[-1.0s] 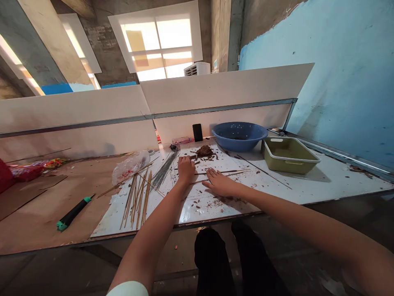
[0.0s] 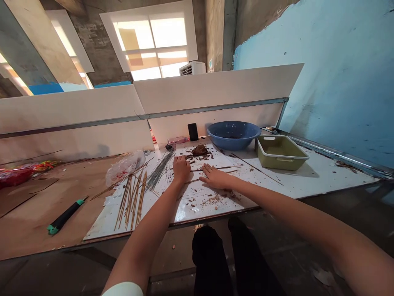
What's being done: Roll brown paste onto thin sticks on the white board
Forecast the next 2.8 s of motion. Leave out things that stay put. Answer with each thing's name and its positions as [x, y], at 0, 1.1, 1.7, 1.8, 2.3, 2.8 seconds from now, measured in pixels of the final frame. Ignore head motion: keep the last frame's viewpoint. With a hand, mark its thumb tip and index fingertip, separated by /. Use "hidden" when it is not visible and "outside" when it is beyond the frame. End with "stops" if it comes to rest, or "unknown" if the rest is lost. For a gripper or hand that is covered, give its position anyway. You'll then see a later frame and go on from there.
right hand: [199, 179]/[201, 168] [201, 171]/[200, 165] [203, 174]/[201, 167] [202, 172]/[201, 164] [197, 185]/[196, 171] [195, 185]/[195, 173]

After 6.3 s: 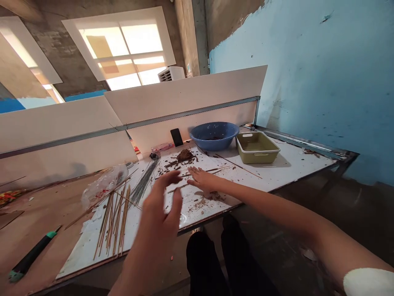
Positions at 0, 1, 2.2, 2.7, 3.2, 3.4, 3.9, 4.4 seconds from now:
left hand: [184, 181]/[186, 172] [192, 179]/[189, 173] [189, 176]/[185, 170] [189, 179]/[184, 173] [187, 181]/[185, 174] [186, 183]/[187, 174] [173, 173]/[162, 160] [198, 181]/[197, 173]
right hand: [188, 183]/[186, 171] [199, 185]/[192, 178] [201, 180]/[196, 174] [198, 179]/[196, 173] [199, 180]/[196, 172] [201, 185]/[199, 175] [201, 185]/[199, 174] [200, 183]/[200, 178]

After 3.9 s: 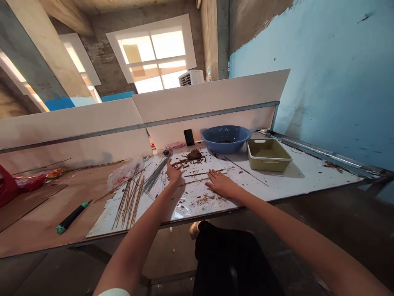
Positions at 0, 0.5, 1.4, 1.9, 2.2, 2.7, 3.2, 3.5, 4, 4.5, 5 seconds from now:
left hand: [182, 169]/[173, 156] [204, 179]/[204, 173] [202, 178]/[200, 172] [201, 179]/[198, 172] [199, 175]/[197, 168] [197, 176]/[196, 171] [196, 177]/[193, 172] [195, 178]/[192, 172] [194, 177]/[191, 172] [194, 179]/[190, 173] [194, 181]/[189, 174]
right hand: [206, 184]/[206, 174] [205, 181]/[206, 177] [208, 180]/[206, 173] [209, 181]/[208, 171] [209, 174]/[206, 169] [211, 176]/[208, 169] [212, 178]/[210, 169] [214, 177]/[210, 170] stops

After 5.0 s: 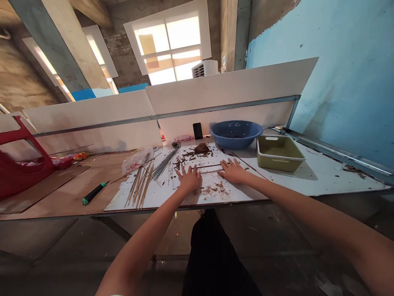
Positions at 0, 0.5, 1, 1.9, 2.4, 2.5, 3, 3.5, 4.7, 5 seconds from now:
right hand: [218, 172]/[219, 163] [218, 172]/[219, 164] [222, 177]/[220, 167] [215, 178]/[215, 170] [218, 177]/[216, 168] [218, 174]/[215, 167] [219, 170]/[216, 164] [227, 169]/[224, 162] [229, 168]/[225, 170] [231, 165]/[226, 160]

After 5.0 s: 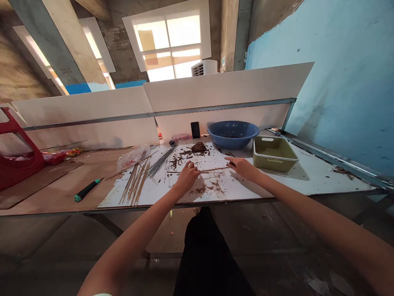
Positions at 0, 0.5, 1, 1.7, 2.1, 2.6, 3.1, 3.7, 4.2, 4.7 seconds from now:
thin paste-coated stick: [206, 171] [202, 169] [201, 162] stops
left hand: [195, 174]/[199, 178] [194, 174]/[196, 176] [204, 161]/[204, 156] [194, 160]/[196, 159] [196, 162]/[199, 162] [199, 165]/[202, 160] [198, 166]/[200, 160] [198, 167]/[198, 162] stops
right hand: [227, 164]/[223, 160] [201, 152]/[198, 145] [207, 159]/[206, 160] [211, 158]/[211, 160] [211, 158]/[209, 159] [199, 167]/[198, 160] stops

